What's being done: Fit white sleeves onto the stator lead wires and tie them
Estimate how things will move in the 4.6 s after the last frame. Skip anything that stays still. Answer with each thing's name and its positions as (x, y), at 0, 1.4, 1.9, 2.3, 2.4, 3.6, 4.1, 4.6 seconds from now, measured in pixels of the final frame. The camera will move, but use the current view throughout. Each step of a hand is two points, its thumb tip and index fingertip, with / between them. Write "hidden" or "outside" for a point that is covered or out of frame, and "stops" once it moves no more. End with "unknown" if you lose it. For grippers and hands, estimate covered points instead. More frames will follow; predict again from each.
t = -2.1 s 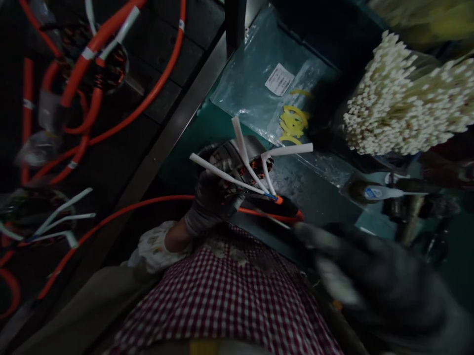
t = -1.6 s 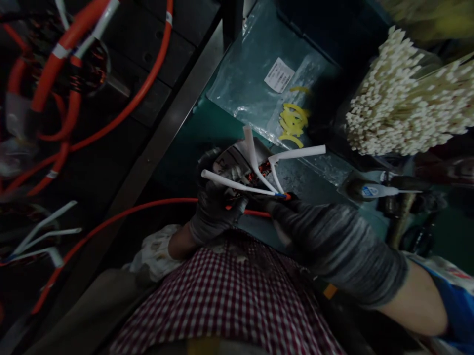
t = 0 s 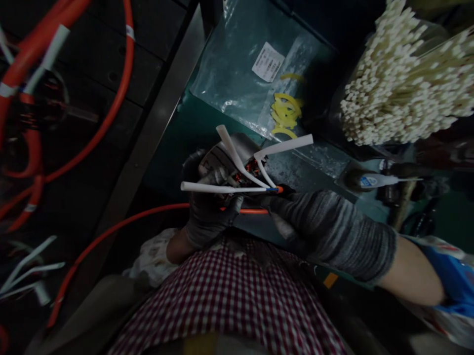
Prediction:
copper-wound stator with orange cable and white sleeves: (236, 173) (234, 166) (238, 170) (246, 164) (246, 166) (249, 168) (247, 167) (243, 170)
white tying string: hidden hidden (301, 213) hidden hidden hidden hidden (258, 194)
left hand: (243, 198)/(225, 171) (237, 190)/(212, 156) (242, 185)/(222, 147) unknown

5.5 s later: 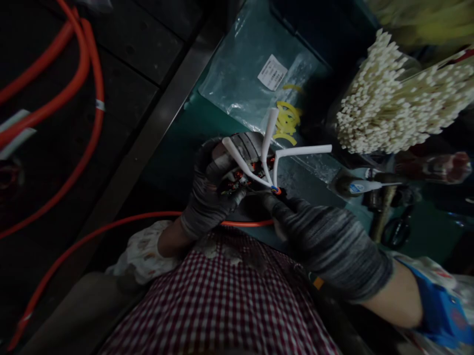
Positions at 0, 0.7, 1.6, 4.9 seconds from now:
copper-wound stator with orange cable and white sleeves: (248, 172) (251, 172) (253, 172) (245, 182)
small white glue bottle with blue label: (361, 186) (361, 186) (361, 186) (367, 204)
left hand: (248, 187)/(235, 154) (249, 189)/(246, 158) (247, 186)/(247, 160) (234, 194)/(235, 160)
right hand: (282, 214)/(261, 201) (286, 203)/(264, 197) (287, 202)/(265, 194) (352, 208)/(358, 204)

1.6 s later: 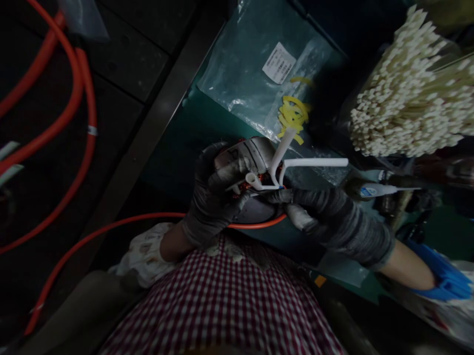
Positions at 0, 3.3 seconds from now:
copper-wound stator with orange cable and white sleeves: (253, 176) (243, 188)
small white glue bottle with blue label: (374, 190) (381, 212)
left hand: (248, 188)/(247, 163) (232, 201)/(233, 165)
right hand: (289, 206)/(267, 197) (361, 214)/(367, 209)

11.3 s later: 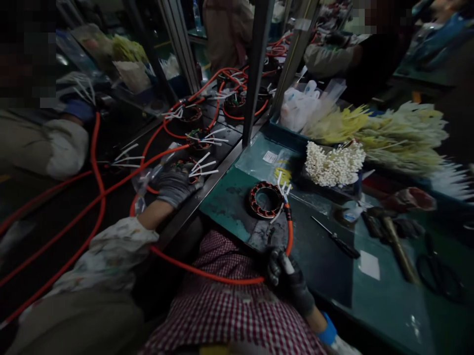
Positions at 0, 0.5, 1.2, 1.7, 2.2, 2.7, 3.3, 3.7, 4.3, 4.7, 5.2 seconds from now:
copper-wound stator with orange cable and white sleeves: (187, 173) (131, 175) (158, 164) (201, 171) stops
copper-wound stator with orange cable and white sleeves: (265, 200) (267, 201) (267, 200) (268, 203) (259, 212) (270, 214) (280, 212) (284, 204) (275, 201) (264, 204) (262, 206)
left hand: (203, 179)/(192, 164) (158, 167)/(143, 162) (175, 162)/(159, 162) (258, 220)/(264, 211) (277, 202)/(278, 196) (283, 226)/(290, 205) (288, 216)/(286, 216) (289, 211)/(285, 203) (291, 201)/(279, 206) (279, 184)/(276, 181) (277, 179)/(281, 175)
right hand: (281, 250)/(275, 265) (303, 248)/(294, 252) (321, 244)/(318, 230) (310, 224)/(301, 209) (298, 229)/(291, 217) (295, 237)/(289, 232) (294, 218)/(296, 216) (293, 208)/(298, 208) (275, 214)/(277, 204) (264, 223)/(261, 218) (261, 229)/(258, 220)

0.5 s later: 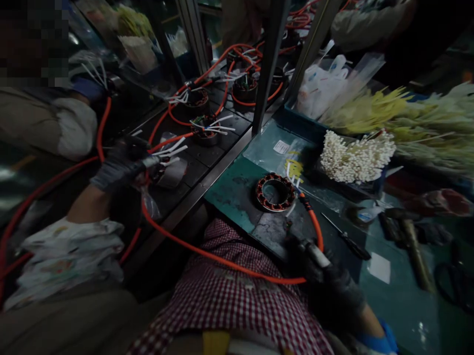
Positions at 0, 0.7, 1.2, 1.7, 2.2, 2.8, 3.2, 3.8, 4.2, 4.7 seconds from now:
copper-wound stator with orange cable and white sleeves: (133, 158) (162, 148) (206, 157) stops
copper-wound stator with orange cable and white sleeves: (275, 193) (274, 192) (276, 195) (266, 204) (277, 207) (288, 206) (294, 198) (283, 194) (271, 196) (269, 199)
left hand: (163, 151)/(149, 146) (182, 148)/(166, 147) (264, 212)/(270, 203) (285, 195)/(287, 189) (290, 221)/(300, 199) (296, 211)/(294, 210) (298, 206)/(295, 198) (302, 196)/(288, 200) (289, 176)/(286, 173) (287, 171)/(292, 166)
right hand: (309, 244)/(299, 247) (328, 241)/(327, 227) (320, 220)/(312, 204) (305, 224)/(299, 212) (301, 233)/(295, 227) (304, 214)/(306, 211) (304, 203)/(308, 203) (283, 208)/(286, 198) (270, 217)/(267, 211) (266, 221)/(263, 213)

